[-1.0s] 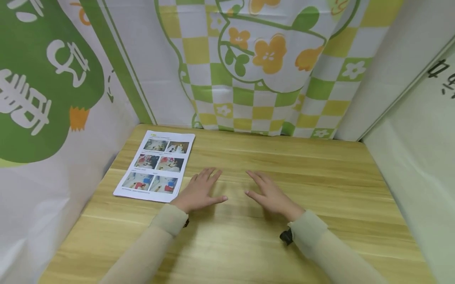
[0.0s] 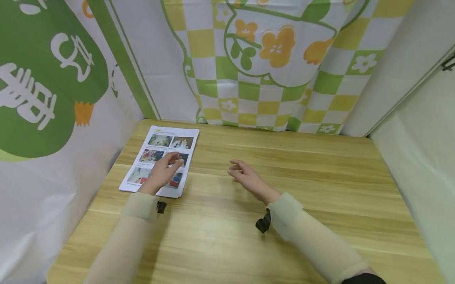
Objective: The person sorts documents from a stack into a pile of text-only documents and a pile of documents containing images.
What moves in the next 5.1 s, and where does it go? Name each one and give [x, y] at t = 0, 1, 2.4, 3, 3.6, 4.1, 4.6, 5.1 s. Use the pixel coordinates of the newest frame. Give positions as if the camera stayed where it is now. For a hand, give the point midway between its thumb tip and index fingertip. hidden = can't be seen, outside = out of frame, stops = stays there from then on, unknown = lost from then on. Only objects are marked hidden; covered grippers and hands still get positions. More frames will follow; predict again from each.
left hand: [186, 156] [151, 151] [138, 154] [141, 153] [143, 155] [146, 153] [141, 155] [141, 150]
right hand: [232, 165] [204, 165] [189, 168] [187, 168] [189, 167] [189, 167] stops

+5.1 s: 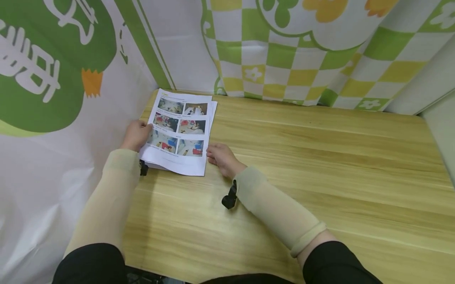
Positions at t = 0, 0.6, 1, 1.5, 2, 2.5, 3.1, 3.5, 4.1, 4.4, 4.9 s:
printed sheets with color photos: [178, 131] [179, 131] [179, 130] [180, 130] [182, 129] [190, 118] [198, 130] [203, 140] [217, 139] [227, 139] [240, 141]
left hand: [156, 127] [157, 131] [152, 125] [156, 134] [160, 135] [166, 130] [174, 134] [179, 135] [192, 132] [203, 131] [214, 130]
right hand: [211, 147] [208, 148] [206, 152] [208, 152] [209, 151] [218, 144] [227, 140] [233, 145] [252, 142] [264, 142] [278, 143]

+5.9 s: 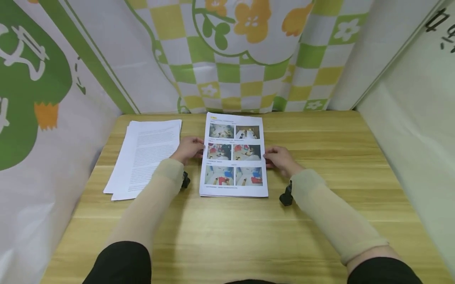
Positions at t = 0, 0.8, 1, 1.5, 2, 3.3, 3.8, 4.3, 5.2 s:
printed sheets with color photos: [234, 154] [239, 158] [241, 158] [241, 157] [247, 157] [240, 156] stops
left hand: [209, 145] [215, 148] [216, 149] [217, 148] [223, 147] [214, 148] [209, 146] [191, 144] [146, 150]
right hand: [266, 154] [272, 155] [273, 155] [274, 154] [279, 154] [272, 154] [272, 151] [263, 148] [233, 152]

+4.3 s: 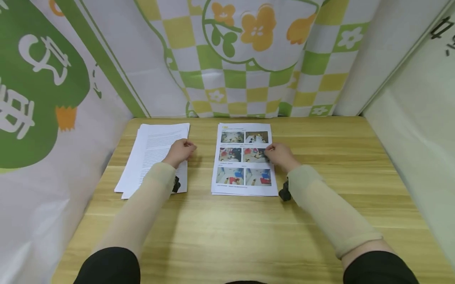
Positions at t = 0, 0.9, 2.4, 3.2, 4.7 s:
left hand: [198, 146] [155, 151] [134, 163] stops
right hand: [268, 152] [239, 154] [193, 170] [189, 169] [190, 167]

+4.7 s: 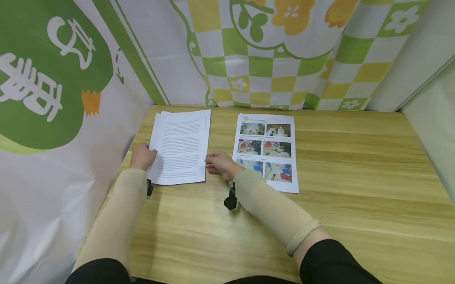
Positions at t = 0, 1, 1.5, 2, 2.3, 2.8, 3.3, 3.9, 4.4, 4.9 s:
text-only printed sheets: [180, 147] [181, 145] [181, 144] [186, 140] [190, 148] [197, 150] [197, 152] [196, 154] [203, 148] [216, 145]
left hand: [156, 149] [163, 148] [160, 145] [170, 139] [173, 145] [173, 153] [174, 147] [175, 149] [178, 149] [190, 147]
right hand: [209, 159] [209, 158] [211, 157] [216, 153] [217, 154] [224, 156] [226, 153] [226, 155] [235, 151] [250, 148]

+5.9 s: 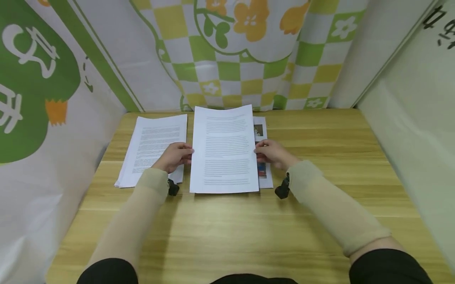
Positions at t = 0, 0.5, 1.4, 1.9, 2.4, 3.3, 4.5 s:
text-only printed sheets: [224, 150] [242, 148] [281, 152] [298, 157] [309, 155] [309, 151] [310, 150]
left hand: [197, 150] [214, 147] [252, 148] [269, 152] [279, 150] [277, 147] [169, 142]
right hand: [258, 149] [275, 149] [312, 156] [329, 159] [338, 158] unknown

